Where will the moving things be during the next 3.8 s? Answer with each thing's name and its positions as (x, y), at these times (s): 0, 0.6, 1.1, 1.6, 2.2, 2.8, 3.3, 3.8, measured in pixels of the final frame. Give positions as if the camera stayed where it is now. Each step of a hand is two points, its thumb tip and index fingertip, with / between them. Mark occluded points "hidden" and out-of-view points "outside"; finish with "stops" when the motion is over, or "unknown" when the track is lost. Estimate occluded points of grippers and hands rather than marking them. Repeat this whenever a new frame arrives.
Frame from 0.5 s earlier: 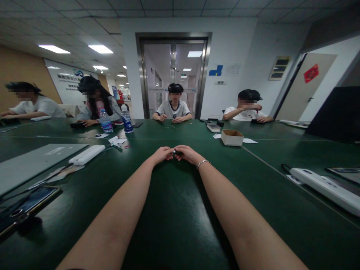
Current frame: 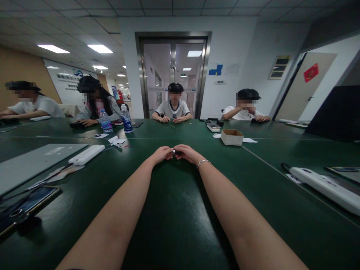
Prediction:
right hand: (174, 149)/(174, 149) (176, 148)/(175, 148) (176, 148)/(175, 148) (176, 148)/(174, 149) (176, 149)/(175, 148) (176, 151)/(175, 147) (176, 152)/(174, 148) (173, 156)/(172, 151)

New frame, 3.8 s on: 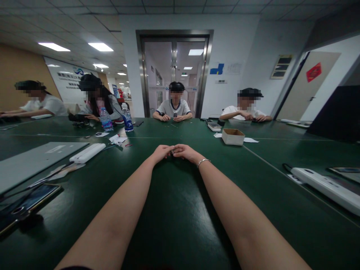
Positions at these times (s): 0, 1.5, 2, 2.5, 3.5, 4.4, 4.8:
small black cylindrical part with metal end: (174, 151) hidden hidden hidden (347, 226) stops
small black cylindrical part with metal end: (24, 213) hidden (124, 168) (163, 154) (172, 148) stops

